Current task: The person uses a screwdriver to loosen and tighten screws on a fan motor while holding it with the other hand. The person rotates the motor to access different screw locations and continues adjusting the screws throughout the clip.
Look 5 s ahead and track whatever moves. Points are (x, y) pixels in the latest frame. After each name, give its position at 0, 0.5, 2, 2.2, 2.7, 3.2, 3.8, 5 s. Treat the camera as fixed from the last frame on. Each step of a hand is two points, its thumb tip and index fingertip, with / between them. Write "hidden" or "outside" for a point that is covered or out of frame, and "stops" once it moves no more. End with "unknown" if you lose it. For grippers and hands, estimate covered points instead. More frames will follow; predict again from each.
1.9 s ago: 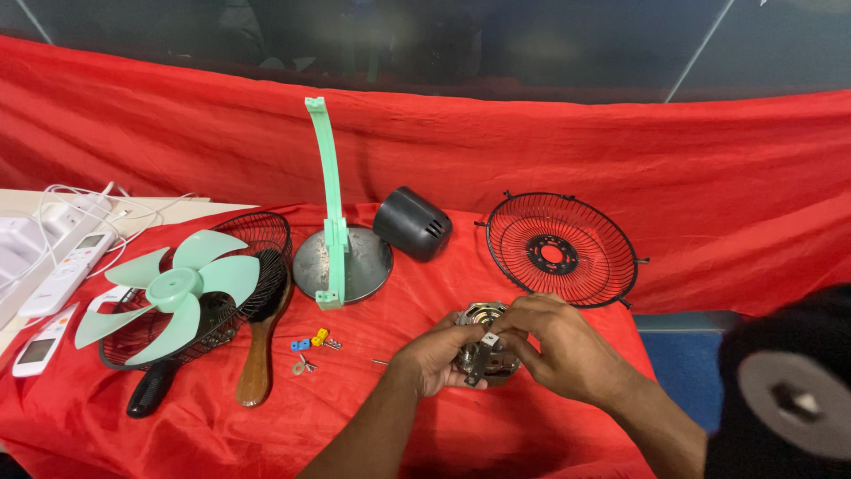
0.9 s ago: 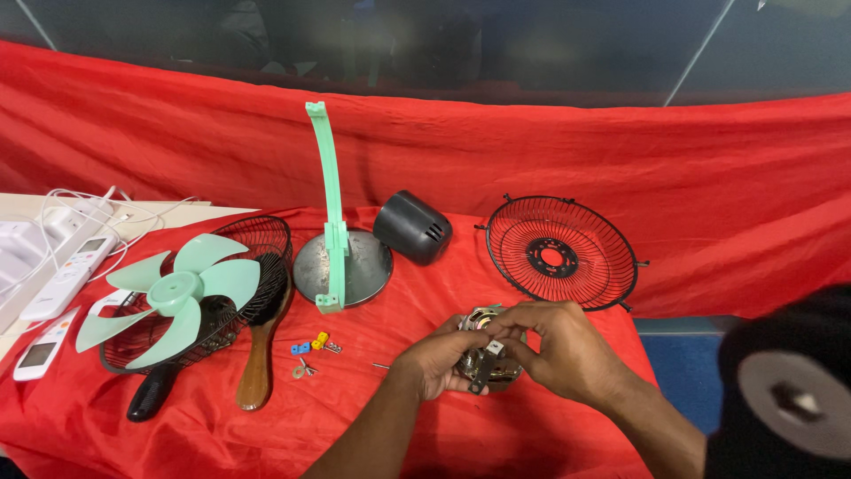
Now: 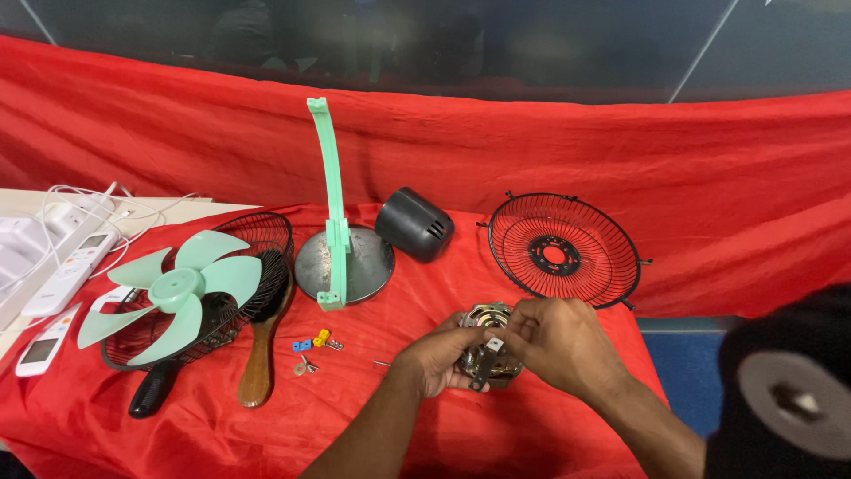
right hand: (495, 335)/(520, 339) (505, 338)/(509, 333) (508, 339)/(496, 329) (507, 338)/(495, 331) (496, 336)/(493, 316) (501, 337)/(514, 334) (502, 343)/(492, 331) (504, 337)/(507, 331)

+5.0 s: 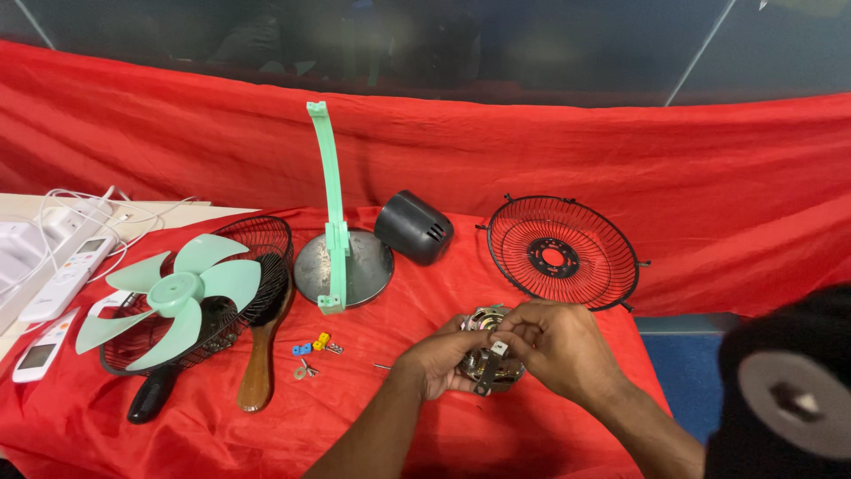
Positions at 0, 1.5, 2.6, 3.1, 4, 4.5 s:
metal fan motor: (489, 349) (488, 349) (455, 330) (426, 321) (433, 340) (445, 336)
small metal bracket: (491, 366) (487, 367) (504, 302) (543, 265) (557, 283) (557, 283)
left hand: (502, 335)/(507, 331) (496, 331)/(500, 329) (445, 296)/(469, 312) (401, 293)/(426, 295) (413, 308)/(436, 316) (428, 297)/(450, 314)
right hand: (502, 339)/(506, 333) (500, 338)/(501, 328) (531, 288)/(523, 297) (543, 253)/(541, 258) (504, 352)/(500, 348) (506, 356)/(503, 357)

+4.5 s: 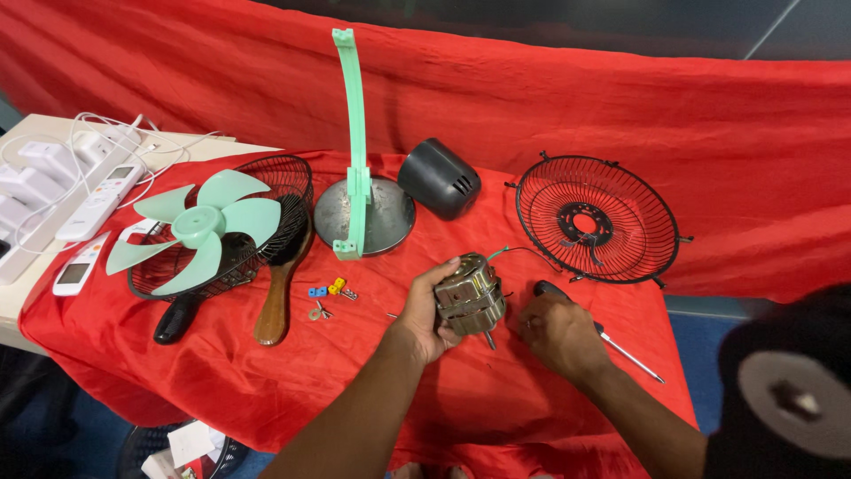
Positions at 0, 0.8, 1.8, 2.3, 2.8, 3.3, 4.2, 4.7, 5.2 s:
metal fan motor: (469, 297) (489, 285) (471, 271) (471, 267) stops
black-handled screwdriver: (602, 333) (602, 333) (602, 333) (602, 333) (602, 333) (602, 333) (602, 333) (602, 333) (579, 305)
left hand: (454, 256)/(476, 275) (474, 249)/(488, 287) (473, 255)/(475, 287) (553, 284)/(549, 296) (531, 273)/(555, 298) (518, 294)/(534, 289) (382, 300)/(392, 279) (403, 290)/(399, 271) (493, 297)/(470, 227)
right hand: (530, 322)/(526, 323) (527, 326)/(534, 319) (540, 329)/(540, 324) (536, 324)/(544, 311) (545, 304)/(542, 304) (550, 273)/(545, 267) (531, 317)/(527, 312) (536, 328)/(530, 322) (574, 327)/(569, 301)

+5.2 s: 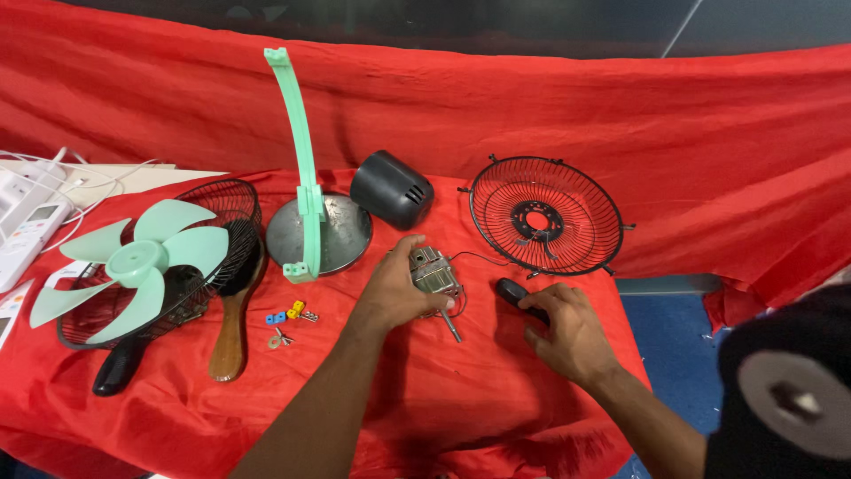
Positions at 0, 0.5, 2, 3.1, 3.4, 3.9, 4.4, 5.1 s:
metal fan motor: (433, 277) (434, 267) (463, 320) (471, 299) (475, 302) (475, 308) (472, 305) (480, 306)
black-handled screwdriver: (532, 306) (538, 307) (535, 297) (544, 246) (538, 243) (519, 250) (509, 256) (499, 267)
left hand: (451, 306)/(424, 239) (433, 250)/(429, 247) (455, 300)/(451, 304) (480, 336)/(465, 269) (481, 342)/(474, 263) (483, 344)/(487, 280) (482, 340)/(484, 277) (501, 354)/(478, 277)
right hand: (533, 328)/(526, 303) (536, 322)/(532, 285) (523, 309)/(532, 282) (558, 227)/(610, 147) (547, 228)/(596, 149) (523, 243)/(563, 167) (512, 252)/(555, 177) (491, 261)/(519, 205)

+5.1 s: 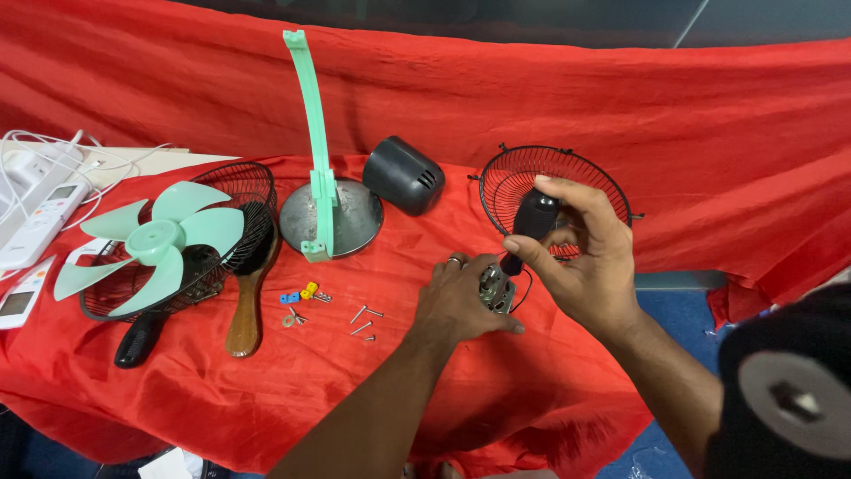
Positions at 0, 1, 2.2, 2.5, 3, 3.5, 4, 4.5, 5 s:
black-handled screwdriver: (521, 246) (524, 248) (534, 267) (531, 262) (520, 247) (522, 252) (527, 256) stops
left hand: (515, 337)/(492, 263) (505, 341)/(494, 267) (504, 339)/(488, 262) (498, 342)/(495, 268) stops
right hand: (512, 242)/(542, 185) (523, 229)/(534, 190) (595, 181)/(577, 222) (577, 172)/(564, 202) (519, 200)/(520, 195) (550, 226)/(523, 190) (538, 240)/(549, 192) (553, 235)/(563, 188) (605, 187)/(578, 198)

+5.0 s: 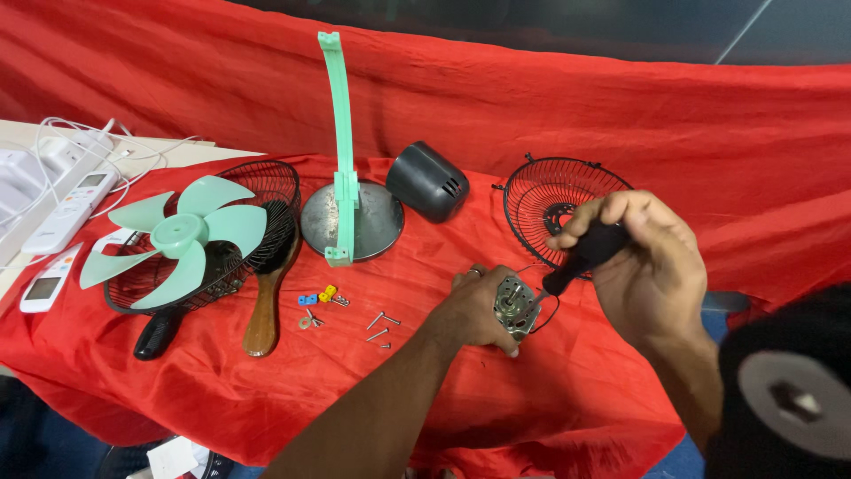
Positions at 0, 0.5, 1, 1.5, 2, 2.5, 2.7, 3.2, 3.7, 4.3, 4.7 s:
black-handled screwdriver: (562, 274) (566, 292) (557, 296) (562, 283) (559, 289) (544, 297) (550, 298) (556, 284) (558, 282) (555, 286) (551, 275)
left hand: (511, 356)/(514, 285) (520, 359)/(518, 284) (521, 354)/(519, 269) (527, 339)/(519, 319) (521, 341)/(509, 329) (526, 345)/(511, 333) (525, 342)/(511, 328) (516, 347)/(511, 319) stops
right hand: (641, 208)/(612, 218) (649, 223)/(607, 267) (610, 236)/(587, 266) (608, 211)/(584, 241) (572, 252)/(583, 215) (542, 273)/(559, 248) (555, 273)/(570, 246) (577, 256)/(583, 227) (596, 254)/(586, 231) (578, 266)/(570, 241) (569, 242)/(564, 221)

